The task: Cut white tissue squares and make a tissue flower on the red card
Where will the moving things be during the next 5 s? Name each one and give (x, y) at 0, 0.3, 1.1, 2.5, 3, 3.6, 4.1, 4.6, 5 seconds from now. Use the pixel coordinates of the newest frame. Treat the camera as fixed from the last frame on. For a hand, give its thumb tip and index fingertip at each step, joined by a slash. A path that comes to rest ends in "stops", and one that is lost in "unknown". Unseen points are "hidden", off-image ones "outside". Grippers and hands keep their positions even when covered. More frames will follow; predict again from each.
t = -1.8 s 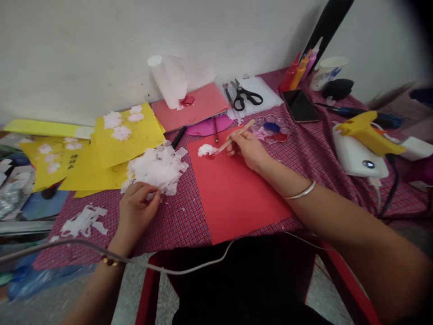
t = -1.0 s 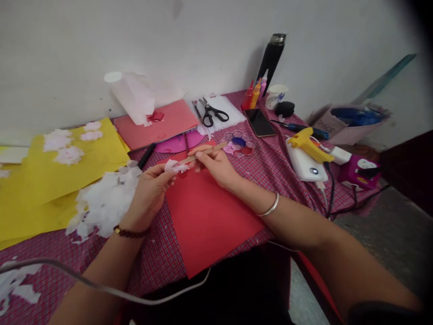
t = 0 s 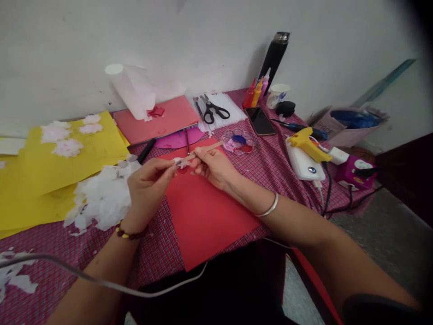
wooden craft stick: (200, 153) (202, 146) (192, 154) (203, 153) (202, 154) (200, 153) (199, 153) (197, 152) (191, 159)
left hand: (177, 167)/(177, 165) (180, 162)/(183, 159) (170, 162)/(174, 163) (131, 214)/(136, 208) (137, 211)/(137, 211) (163, 163)/(157, 161) (165, 167)/(161, 168) (165, 167)/(164, 170) (167, 166)/(167, 170)
right hand: (190, 145)/(192, 158) (195, 140)/(193, 150) (184, 156)/(183, 163) (193, 151)/(194, 157) (191, 152)/(193, 159) (191, 151)/(193, 158) (189, 154)/(189, 159) (190, 148)/(190, 153) (180, 159)/(179, 163)

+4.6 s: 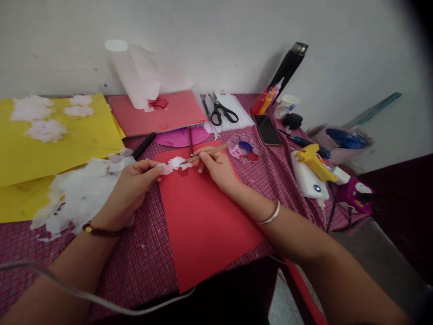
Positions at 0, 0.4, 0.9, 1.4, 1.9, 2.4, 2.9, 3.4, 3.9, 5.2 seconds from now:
wooden craft stick: (204, 155) (199, 164) (200, 163) (198, 161) (200, 161) (196, 154) (203, 155) (208, 153) (199, 159) (206, 156)
white tissue square: (164, 169) (164, 170) (169, 172) (167, 168) (174, 167) (167, 164) hidden hidden hidden hidden
left hand: (166, 168)/(164, 171) (168, 167)/(167, 171) (171, 169)/(171, 171) (161, 163)/(167, 163) (171, 168)/(167, 169) (169, 162)/(169, 165) (171, 171)/(175, 172) (180, 165)/(178, 170) (177, 163)/(177, 168) (165, 144)/(169, 155)
right hand: (196, 150)/(195, 155) (187, 164)/(183, 166) (187, 160)/(184, 164) (192, 159)/(189, 160) (194, 156)/(191, 157) (184, 158)/(185, 154) (198, 148)/(199, 155) (196, 151)/(200, 157) (188, 161)/(190, 165) (198, 151)/(201, 158)

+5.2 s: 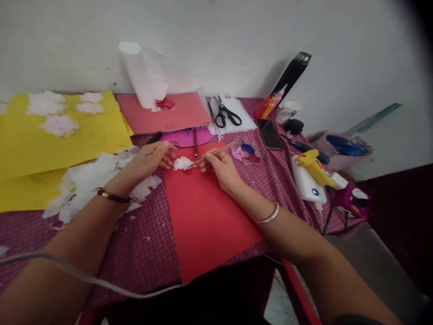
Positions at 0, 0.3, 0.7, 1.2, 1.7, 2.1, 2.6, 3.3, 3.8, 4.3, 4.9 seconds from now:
wooden craft stick: (212, 155) (214, 153) (215, 153) (215, 153) (214, 157) (215, 158) (224, 152) (214, 161) (215, 160) (212, 159) (221, 150)
white tissue square: hidden hidden hidden hidden (71, 271) (65, 263) (180, 167) (182, 173) (182, 173) (185, 170) (198, 158)
left hand: (174, 142)/(177, 153) (123, 180)/(129, 176) (136, 197)/(141, 192) (153, 166)/(150, 170) (63, 288)/(68, 270) (61, 275)/(67, 270) (188, 169)/(180, 163) (188, 175)/(184, 168) (181, 171)/(173, 159) (184, 169)/(181, 169) (197, 156)/(194, 157)
right hand: (205, 151)/(207, 157) (202, 154)/(204, 159) (203, 155)/(206, 160) (206, 153)/(207, 157) (199, 156)/(203, 164) (199, 157)/(205, 165) (213, 147)/(210, 151) (202, 158)/(200, 163) (206, 157)/(202, 159) (203, 161)/(201, 158) (205, 146)/(202, 150)

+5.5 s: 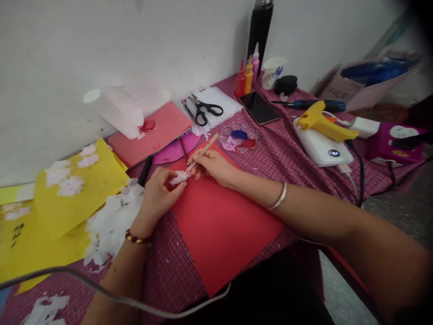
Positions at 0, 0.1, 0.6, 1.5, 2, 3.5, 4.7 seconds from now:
wooden craft stick: (202, 153) (201, 154) (196, 159) (208, 150) (199, 160) stops
left hand: (183, 182)/(178, 181) (181, 181)/(178, 185) (178, 178)/(174, 183) (158, 172)/(161, 180) (158, 189)/(158, 192) (182, 181)/(178, 184) (183, 186)/(181, 189)
right hand: (190, 156)/(190, 162) (190, 157)/(189, 164) (185, 167)/(186, 174) (198, 150)/(196, 156) (188, 164)/(189, 172) (185, 169)/(185, 177) (186, 170)/(186, 178)

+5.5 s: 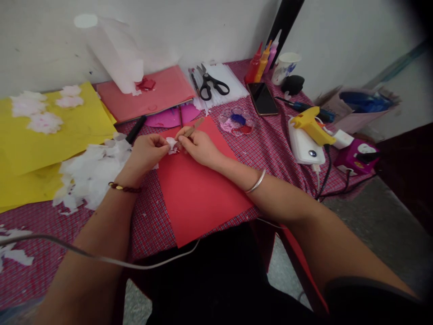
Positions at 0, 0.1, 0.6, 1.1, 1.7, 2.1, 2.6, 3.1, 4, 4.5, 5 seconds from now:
wooden craft stick: (189, 133) (188, 133) (183, 141) (192, 132) (192, 131) (189, 133) (193, 130) (193, 132) (195, 134) (195, 135) (194, 131)
white tissue square: hidden hidden hidden hidden hidden hidden (150, 165) (153, 164) (163, 156) (165, 151) (171, 147)
left hand: (171, 147)/(168, 150) (172, 148)/(169, 151) (167, 146)/(166, 148) (171, 153)/(167, 153) (168, 150)/(166, 151) (167, 149)/(164, 150) (159, 141)/(156, 141) (148, 174)/(157, 171) (162, 152)/(159, 155) (163, 150)/(162, 154) (169, 150)/(170, 148)
right hand: (178, 136)/(176, 144) (178, 137)/(176, 144) (175, 146)/(169, 150) (181, 135)/(178, 144) (181, 134)/(180, 142) (177, 139)/(176, 146) (181, 131)/(179, 137) (181, 135)/(179, 140) (177, 134)/(176, 138) (176, 135)/(175, 140) (175, 124)/(174, 142)

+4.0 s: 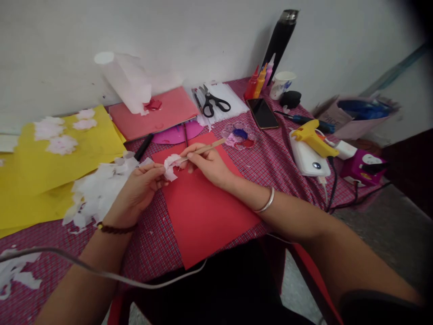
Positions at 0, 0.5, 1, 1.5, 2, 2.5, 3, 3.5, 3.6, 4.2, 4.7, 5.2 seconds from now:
wooden craft stick: (200, 152) (200, 152) (199, 149) (199, 145) (189, 155) (192, 155) (200, 147) (208, 141) (207, 143) (201, 149) (202, 149) (204, 141)
white tissue square: (170, 172) (172, 168) (178, 165) hidden hidden hidden hidden hidden hidden hidden hidden hidden
white tissue square: hidden (185, 175) (185, 175) (185, 175) (185, 175) (185, 175) (185, 175) (176, 167) (175, 164) (174, 164) (177, 162) hidden
left hand: (169, 169)/(167, 172) (170, 168)/(170, 171) (177, 168)/(177, 166) (168, 159)/(168, 157) (169, 164)/(171, 163) (169, 164)/(172, 165) (177, 175)/(178, 172) (177, 169)/(177, 171) (173, 167)/(171, 167) (173, 164)/(172, 162) (174, 160)/(174, 157) (173, 159)/(174, 149)
right hand: (184, 152)/(182, 156) (183, 153)/(182, 158) (182, 143)/(180, 160) (184, 144)/(183, 151) (179, 160)/(177, 165) (182, 157)/(178, 163) (188, 145)/(188, 152) (193, 138)/(192, 147) (192, 140)/(190, 149) (186, 148)/(184, 156) (183, 143)/(184, 155) (191, 136)/(190, 146)

